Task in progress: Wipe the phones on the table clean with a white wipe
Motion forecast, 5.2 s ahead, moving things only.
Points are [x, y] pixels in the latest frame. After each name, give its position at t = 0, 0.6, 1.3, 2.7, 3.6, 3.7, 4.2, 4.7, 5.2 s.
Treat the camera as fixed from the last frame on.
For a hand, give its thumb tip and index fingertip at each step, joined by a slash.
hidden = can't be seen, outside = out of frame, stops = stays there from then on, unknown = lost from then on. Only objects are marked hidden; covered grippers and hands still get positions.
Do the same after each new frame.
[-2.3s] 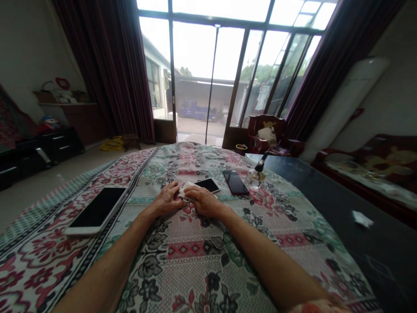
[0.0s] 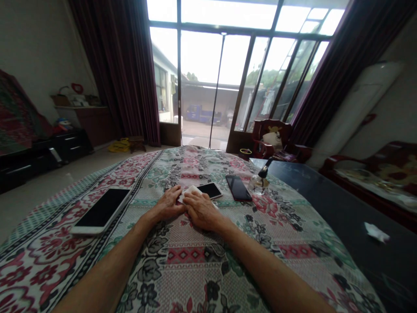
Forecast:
white wipe cloth: [192, 192] [213, 184] [194, 193] [210, 184] [192, 192] [201, 188] [215, 187] [204, 187] [194, 193]
right hand: [188, 207]/[182, 206] [208, 191]/[204, 189] [190, 204]/[188, 207] [203, 191]/[199, 193] [190, 203]/[186, 205] [195, 197]/[190, 200] [210, 191]/[208, 190] [199, 198]/[193, 196] [190, 202]/[189, 210]

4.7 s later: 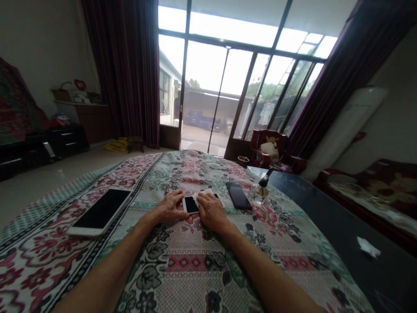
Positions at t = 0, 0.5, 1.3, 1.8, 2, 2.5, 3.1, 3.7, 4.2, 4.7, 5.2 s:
white wipe cloth: [206, 193] [196, 198] [197, 197] [215, 192] [219, 193] [193, 199] [217, 192] [211, 193] [206, 197] [213, 192] [215, 193]
right hand: [200, 204]/[194, 202] [192, 207]/[190, 215] [191, 211]/[187, 211] [210, 198]/[205, 198] [212, 199]/[210, 195] [187, 214]/[183, 215] [211, 200]/[207, 195] [205, 201]/[200, 204] [199, 209]/[195, 204] [207, 201]/[201, 201] [212, 201]/[207, 197]

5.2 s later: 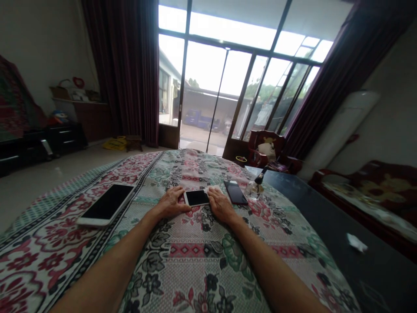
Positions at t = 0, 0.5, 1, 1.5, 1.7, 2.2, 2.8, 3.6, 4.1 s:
white wipe cloth: [214, 189] [206, 198] [192, 195] [209, 188] [217, 188] [193, 195] [210, 189] [200, 192] [213, 188]
right hand: [210, 196]/[206, 193] [204, 211]/[198, 203] [190, 208]/[184, 207] [204, 195]/[199, 194] [212, 193]/[209, 191] [189, 208]/[184, 206] [204, 198]/[199, 197] [196, 202]/[191, 202] [210, 197]/[205, 193]

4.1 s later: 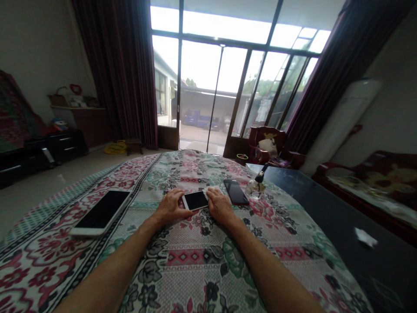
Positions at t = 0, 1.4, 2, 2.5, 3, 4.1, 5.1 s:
white smartphone: [198, 199] [196, 200] [192, 197] [195, 197] [191, 196] [192, 196] [190, 193]
white wipe cloth: [212, 189] [207, 191] [205, 192] [211, 191] [215, 191] [211, 195] [209, 200]
left hand: [192, 212]/[188, 195] [187, 213]/[185, 198] [182, 210]/[181, 196] [193, 207]/[194, 192] [191, 204]/[196, 191] [194, 203]/[196, 189] [193, 200]/[195, 186]
right hand: [210, 198]/[204, 194] [205, 199]/[200, 196] [212, 201]/[199, 195] [215, 195]/[206, 186] [216, 192]/[208, 184] [210, 188]/[203, 180] [210, 191]/[203, 183]

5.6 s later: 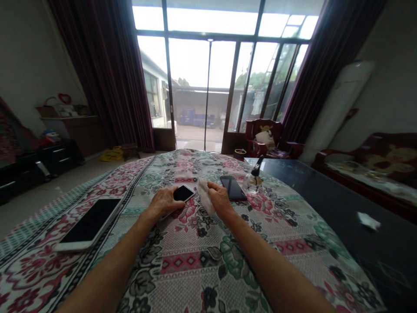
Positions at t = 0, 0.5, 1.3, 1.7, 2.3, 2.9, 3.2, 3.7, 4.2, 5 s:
white smartphone: [179, 197] [178, 203] [193, 203] [184, 205] [182, 195] [177, 189] [174, 191] [175, 191] [171, 189] [175, 192]
white wipe cloth: [205, 197] [203, 197] [209, 192] [208, 193] [204, 193] [196, 194] [194, 194] [194, 192] [190, 190] [194, 192]
left hand: [183, 202]/[181, 193] [173, 197]/[177, 190] [185, 225]/[209, 207] [183, 221]/[195, 198] [192, 204]/[191, 192] [186, 196]/[189, 187] [182, 197]/[187, 187] [181, 199]/[186, 185] [177, 196]/[183, 184] [178, 201]/[186, 187]
right hand: [207, 191]/[200, 182] [204, 192]/[196, 184] [210, 185]/[204, 180] [208, 185]/[203, 180] [205, 188]/[199, 182] [197, 187]/[190, 179] [197, 189]/[187, 179] [199, 189]/[187, 179] [195, 191]/[182, 179] [200, 191]/[189, 179]

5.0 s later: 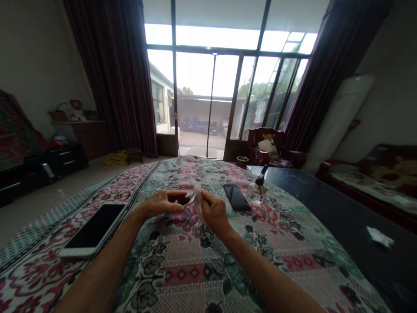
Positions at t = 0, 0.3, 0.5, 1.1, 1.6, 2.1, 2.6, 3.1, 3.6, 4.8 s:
white smartphone: [179, 200] [173, 195] [175, 197] [176, 197] [172, 195] [174, 193] [183, 206] [185, 209] [186, 207] [196, 220]
white wipe cloth: [198, 200] [187, 198] [193, 200] [193, 202] [206, 196] [177, 282] stops
left hand: [183, 209]/[190, 194] [181, 201]/[186, 188] [183, 205]/[189, 193] [184, 204]/[189, 191] [176, 196]/[182, 188] [183, 193]/[181, 183] [194, 194]/[191, 195] [185, 197]/[180, 200] [182, 204]/[184, 199] [197, 206]/[200, 203]
right hand: [204, 199]/[194, 187] [194, 203]/[181, 191] [200, 202]/[188, 189] [199, 200]/[188, 190] [211, 193]/[204, 183] [186, 214]/[181, 215] [176, 222]/[178, 205] [189, 219]/[187, 206] [193, 219]/[187, 204] [217, 208]/[217, 198]

